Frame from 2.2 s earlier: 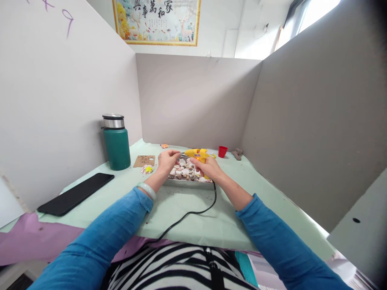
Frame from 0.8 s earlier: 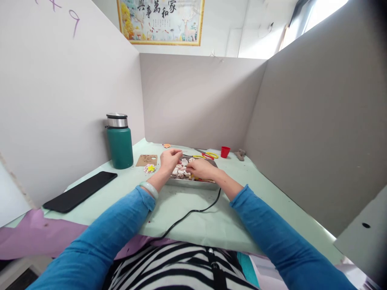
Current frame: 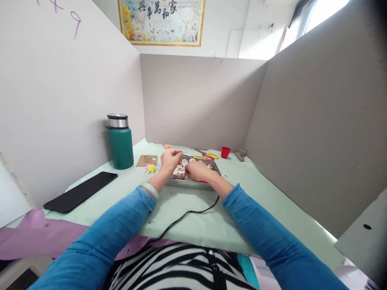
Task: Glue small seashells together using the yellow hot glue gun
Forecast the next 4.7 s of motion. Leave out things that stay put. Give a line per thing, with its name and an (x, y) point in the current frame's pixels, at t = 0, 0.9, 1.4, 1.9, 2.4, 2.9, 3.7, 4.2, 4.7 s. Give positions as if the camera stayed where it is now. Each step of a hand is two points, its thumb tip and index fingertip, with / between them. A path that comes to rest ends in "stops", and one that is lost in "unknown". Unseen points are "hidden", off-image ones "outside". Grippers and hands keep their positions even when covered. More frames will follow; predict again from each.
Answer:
small white seashell: (186, 169) (193, 153) (193, 154) (193, 154) (192, 154) (193, 153) (184, 170) hidden hidden
right hand: (190, 173)/(189, 175) (194, 153)/(197, 152) (194, 152)/(196, 153) (195, 152)/(196, 155) (193, 154)/(196, 156) (194, 151)/(195, 154) (186, 179)/(185, 178) (193, 159)/(191, 161) (195, 152)/(196, 155)

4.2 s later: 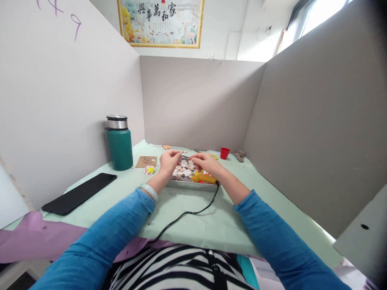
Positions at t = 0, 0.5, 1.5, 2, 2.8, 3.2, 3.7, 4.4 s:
small glued seashell cluster: (181, 154) (186, 153) (189, 155) stops
left hand: (182, 154)/(181, 154) (185, 155)/(185, 156) (187, 156)/(188, 157) (190, 156)/(189, 157) (191, 156)/(188, 157) (192, 156)/(189, 157) (192, 157)/(190, 157) (192, 156)/(187, 154)
right hand: (192, 160)/(190, 162) (194, 153)/(195, 156) (195, 153)/(194, 153) (193, 155)/(193, 155) (193, 155)/(194, 156) (194, 155)/(195, 156) (194, 155)/(195, 157) (193, 157)/(195, 160)

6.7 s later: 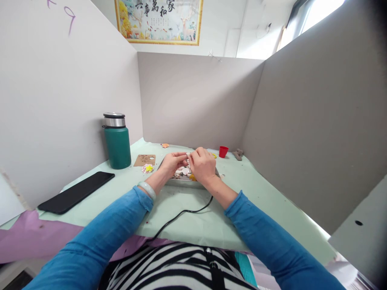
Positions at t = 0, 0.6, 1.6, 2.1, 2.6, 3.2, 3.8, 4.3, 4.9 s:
right hand: (190, 156)/(193, 159) (201, 148)/(198, 150) (194, 156)/(192, 157) (195, 156)/(192, 157) (195, 156)/(192, 155) (194, 156)/(192, 157) (190, 158)/(189, 158) (193, 154)/(192, 155) (193, 156)/(191, 156)

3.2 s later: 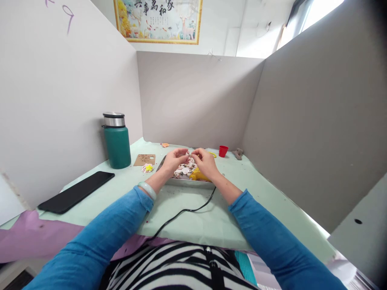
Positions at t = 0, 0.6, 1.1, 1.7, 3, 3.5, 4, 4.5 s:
left hand: (190, 157)/(188, 151) (188, 155)/(186, 153) (188, 155)/(185, 152) (189, 156)/(187, 154) (195, 160)/(193, 157) (191, 154)/(189, 156) stops

